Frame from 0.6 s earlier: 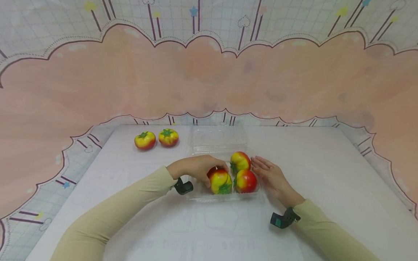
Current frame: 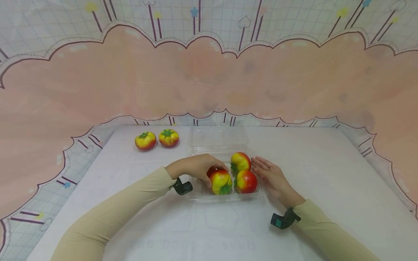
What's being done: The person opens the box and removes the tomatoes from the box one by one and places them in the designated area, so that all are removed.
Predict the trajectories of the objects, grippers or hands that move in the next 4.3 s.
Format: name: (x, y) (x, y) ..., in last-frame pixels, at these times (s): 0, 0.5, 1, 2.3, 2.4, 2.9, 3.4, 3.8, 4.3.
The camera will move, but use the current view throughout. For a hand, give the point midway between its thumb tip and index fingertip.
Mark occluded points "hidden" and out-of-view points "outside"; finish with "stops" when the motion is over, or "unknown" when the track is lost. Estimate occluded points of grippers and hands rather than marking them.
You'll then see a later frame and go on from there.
yellow-red tomato: (221, 182) (222, 178) (222, 172) (203, 153) (200, 152) (187, 146) (166, 138) (153, 135) (142, 138)
left hand: (216, 179) (216, 175) (214, 169) (195, 151) (193, 150) (178, 146) (159, 139) (145, 135) (133, 137)

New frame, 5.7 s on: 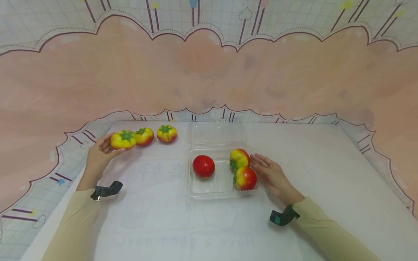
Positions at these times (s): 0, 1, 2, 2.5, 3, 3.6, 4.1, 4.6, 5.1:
yellow-red tomato: (123, 141) (123, 147) stops
left hand: (115, 139) (114, 146) (115, 149) (114, 150) (114, 151) (114, 151) (114, 151) (112, 147) (107, 141)

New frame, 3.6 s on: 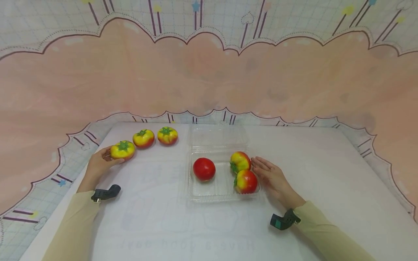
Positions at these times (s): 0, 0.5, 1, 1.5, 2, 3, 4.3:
left hand: (114, 152) (114, 152) (113, 148) (108, 142) (108, 134) (135, 129) (186, 153)

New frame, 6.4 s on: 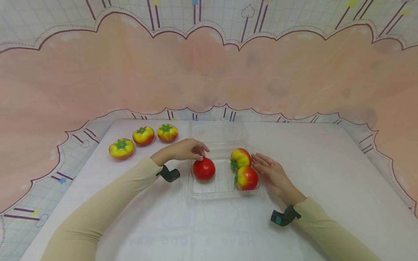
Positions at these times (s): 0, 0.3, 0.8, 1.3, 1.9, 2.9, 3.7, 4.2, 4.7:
yellow-red tomato: (204, 169) (204, 172) (204, 175) (204, 179) (204, 182) stops
left hand: (201, 156) (202, 158) (202, 162) (201, 168) (199, 173) (201, 175) (201, 177) stops

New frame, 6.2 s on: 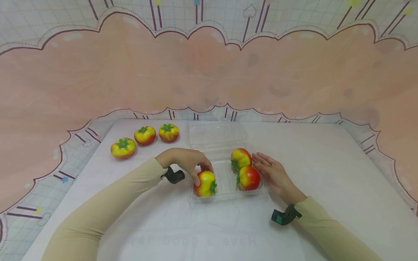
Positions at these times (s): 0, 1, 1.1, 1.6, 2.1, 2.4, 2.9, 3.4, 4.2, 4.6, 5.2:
yellow-red tomato: (205, 183) (207, 173) (207, 172) (211, 167) (203, 155) (197, 153) (187, 148) (176, 143) (170, 145) stops
left hand: (202, 180) (201, 169) (202, 168) (203, 163) (195, 154) (188, 151) (178, 148) (167, 143) (160, 145) stops

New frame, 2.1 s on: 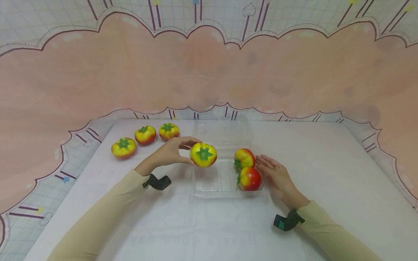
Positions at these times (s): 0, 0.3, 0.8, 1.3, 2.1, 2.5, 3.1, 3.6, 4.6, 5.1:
yellow-red tomato: (203, 154) (197, 152) (187, 148) (176, 142) (170, 144) stops
left hand: (195, 153) (188, 151) (178, 148) (167, 143) (160, 145) (160, 145) (162, 144) (162, 144) (161, 144) (160, 142)

